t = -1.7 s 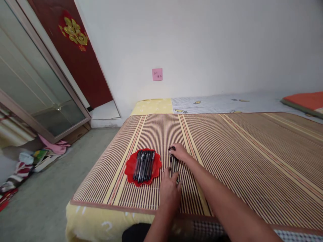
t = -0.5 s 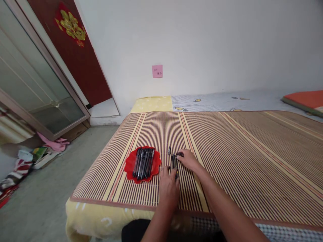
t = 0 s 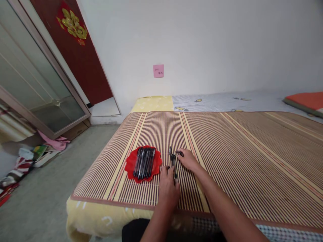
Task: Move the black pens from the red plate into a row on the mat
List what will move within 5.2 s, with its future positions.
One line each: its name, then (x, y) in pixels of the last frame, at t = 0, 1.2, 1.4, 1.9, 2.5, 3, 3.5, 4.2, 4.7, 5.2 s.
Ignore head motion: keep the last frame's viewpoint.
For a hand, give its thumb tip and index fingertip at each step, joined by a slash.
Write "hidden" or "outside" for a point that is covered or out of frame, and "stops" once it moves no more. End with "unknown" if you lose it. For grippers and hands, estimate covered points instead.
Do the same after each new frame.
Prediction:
right hand: (178, 155)/(175, 152) (173, 143)/(174, 143) (172, 143)/(173, 143) (173, 145)/(172, 144) (173, 145)/(172, 144) (172, 147)/(172, 144) (172, 146)/(172, 144) (180, 146)/(177, 143) (178, 147)/(177, 145) (182, 146)/(181, 145)

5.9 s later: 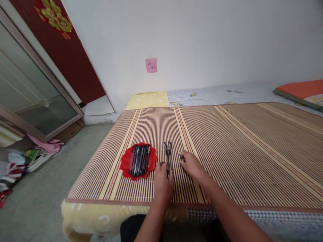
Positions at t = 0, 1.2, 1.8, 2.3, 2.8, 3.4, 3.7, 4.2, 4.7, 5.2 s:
black gel pen: (167, 157) (167, 157) (167, 157) (167, 157) (167, 157) (167, 157) (167, 157) (160, 156) stops
left hand: (169, 171)/(170, 163) (172, 171)/(169, 162) (172, 171)/(169, 162) (171, 171)/(169, 163) (167, 176)/(171, 164) (167, 175)/(170, 163) (167, 154)/(167, 146) (165, 141)/(161, 139) stops
right hand: (182, 162)/(181, 159) (169, 146)/(169, 142) (170, 145)/(168, 142) (164, 146)/(162, 145) (178, 148)/(176, 147) (181, 160)/(179, 160) (181, 158)/(179, 158) stops

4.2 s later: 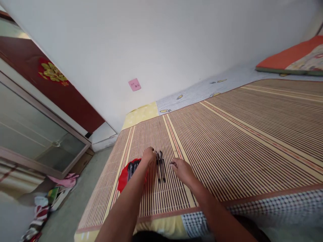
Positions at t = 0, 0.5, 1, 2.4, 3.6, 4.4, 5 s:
black gel pen: hidden hidden hidden (129, 176) outside outside outside
left hand: (157, 152)/(154, 151) (159, 152)/(156, 151) (158, 151)/(156, 150) (130, 182)/(129, 181) outside outside outside
right hand: (171, 164)/(170, 165) (171, 164)/(170, 166) (171, 164)/(170, 166) (173, 166)/(171, 165) outside outside outside

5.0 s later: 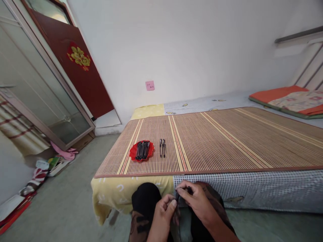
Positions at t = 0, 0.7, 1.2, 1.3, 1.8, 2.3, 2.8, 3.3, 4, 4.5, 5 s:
black gel pen: (177, 203) (177, 206) (177, 214) (177, 214) (178, 210) (174, 200) (173, 197) (175, 172) (171, 150) stops
left hand: (178, 199)/(177, 206) (179, 201)/(177, 208) (177, 200)/(178, 210) (178, 201)/(179, 209) (179, 201)/(181, 212) (180, 200)/(178, 206) (180, 196)/(177, 201) (176, 170)/(177, 174) (165, 148)/(165, 146) (163, 151)/(166, 149) (168, 154)/(172, 151)
right hand: (177, 188)/(179, 194) (176, 190)/(180, 196) (176, 191)/(177, 195) (176, 192)/(176, 196) (179, 186)/(177, 189) (198, 172)/(195, 172) (186, 177)/(182, 179) (180, 154)/(178, 157) (170, 142)/(172, 144) (169, 143)/(170, 144) (170, 145)/(170, 145)

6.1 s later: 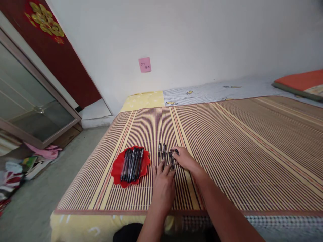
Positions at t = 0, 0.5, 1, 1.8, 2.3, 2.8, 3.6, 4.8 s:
left hand: (171, 177)/(177, 172) (171, 176)/(177, 171) (170, 172)/(174, 167) (163, 165)/(161, 167) (159, 164)/(160, 164) (158, 164)/(159, 163) (158, 164)/(159, 164) (160, 164)/(161, 165)
right hand: (173, 154)/(169, 151) (174, 150)/(172, 148) (177, 145)/(174, 144) (161, 155)/(157, 150) (167, 145)/(169, 142) (168, 144)/(170, 143) (168, 144)/(170, 145) (168, 144)/(171, 146)

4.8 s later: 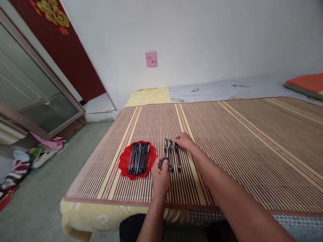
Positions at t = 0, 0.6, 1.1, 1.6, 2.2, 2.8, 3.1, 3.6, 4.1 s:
black gel pen: hidden hidden hidden (138, 157) (138, 157) (137, 156) (152, 150) (189, 167) (185, 167)
left hand: (167, 159)/(168, 160) (167, 159)/(168, 163) (148, 156)/(148, 158) (137, 162)/(136, 162) (136, 160)/(135, 162) (134, 161)/(133, 162) (153, 158)/(151, 160) (193, 170)/(187, 174) (189, 169)/(184, 170)
right hand: (174, 140)/(177, 142) (182, 140)/(181, 145) outside outside/(160, 241) (165, 240)/(161, 234) (169, 197)/(168, 198) (181, 169)/(176, 172) (197, 156)/(195, 160) (187, 161)/(189, 166)

